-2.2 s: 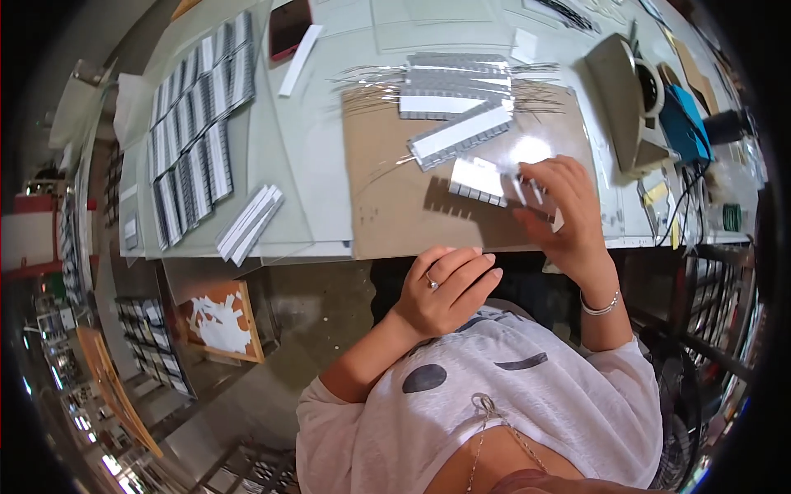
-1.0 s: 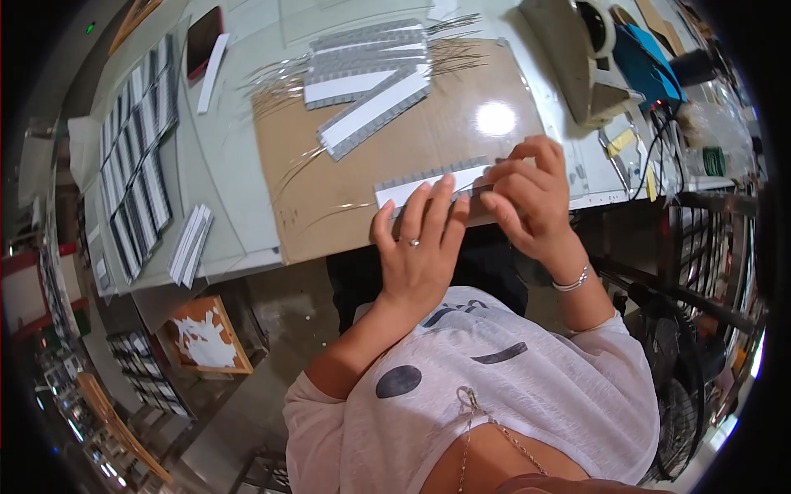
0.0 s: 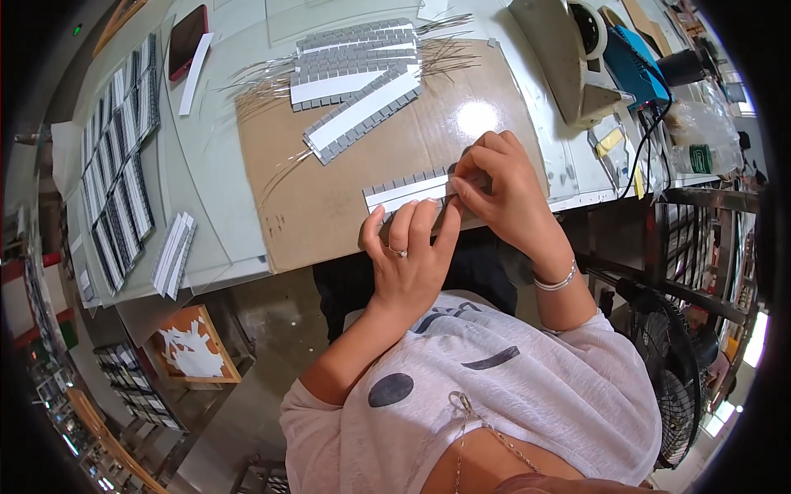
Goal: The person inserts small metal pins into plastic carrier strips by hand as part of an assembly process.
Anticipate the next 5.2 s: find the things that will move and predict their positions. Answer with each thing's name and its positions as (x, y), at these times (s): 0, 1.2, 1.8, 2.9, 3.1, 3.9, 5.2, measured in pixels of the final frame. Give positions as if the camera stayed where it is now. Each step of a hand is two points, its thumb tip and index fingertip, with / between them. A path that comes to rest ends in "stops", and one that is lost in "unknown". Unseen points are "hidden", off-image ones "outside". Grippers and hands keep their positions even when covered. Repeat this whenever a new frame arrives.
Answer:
grey and white carrier strip with wires: (418, 194) (413, 196) (419, 191) (411, 194) (411, 193) (387, 257) hidden
grey and white carrier strip with wires: (362, 115) (362, 115) (362, 115) (362, 115) (362, 115) (367, 116) (385, 197)
left hand: (437, 229)/(446, 209) (430, 234)/(441, 211) (433, 231)/(444, 204) (433, 236)/(444, 210) (436, 237)/(449, 204) (389, 271)/(397, 266) (416, 243)/(420, 207)
right hand: (458, 184)/(465, 176) (601, 109)/(606, 93) (611, 111)/(614, 112) (464, 189)/(475, 183) (460, 186)/(471, 177) (399, 115)/(366, 98) (463, 216)/(467, 208)

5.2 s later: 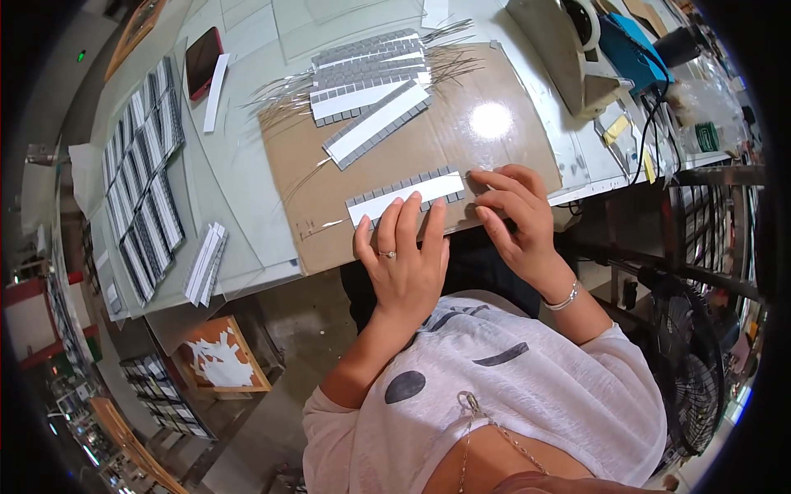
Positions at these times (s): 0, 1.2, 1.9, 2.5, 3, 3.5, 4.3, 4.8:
right hand: (480, 212)/(484, 204) (469, 220)/(484, 219) (357, 218)/(357, 210) (446, 188)/(447, 176) (451, 183)/(461, 169) (552, 118)/(550, 102) (554, 152)/(564, 107) (446, 189)/(451, 184)

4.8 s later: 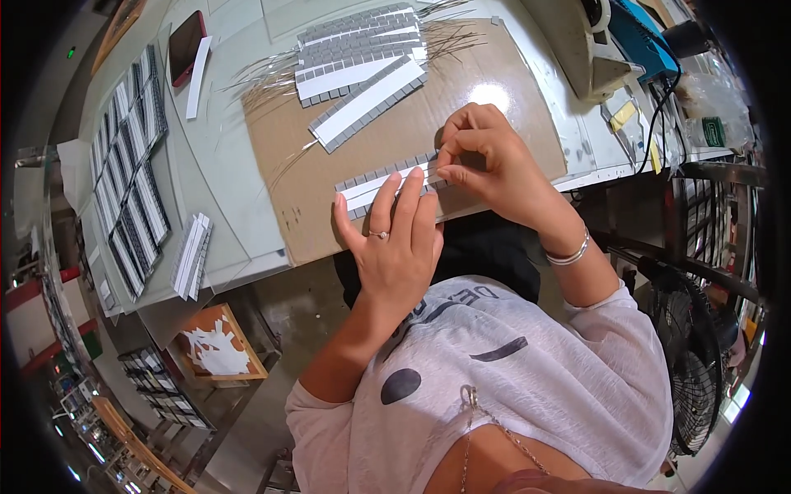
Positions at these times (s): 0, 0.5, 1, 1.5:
grey and white carrier strip with wires: (393, 185) (408, 207) (227, 243) hidden
grey and white carrier strip with wires: (367, 104) (367, 104) (372, 101) (399, 184)
left hand: (430, 226)/(430, 193) (429, 228)/(434, 218) (243, 252)/(240, 248) (318, 259)/(308, 247)
right hand: (444, 172)/(450, 167) (430, 125)/(415, 105) (421, 101)/(374, 76) (447, 192)/(399, 152)

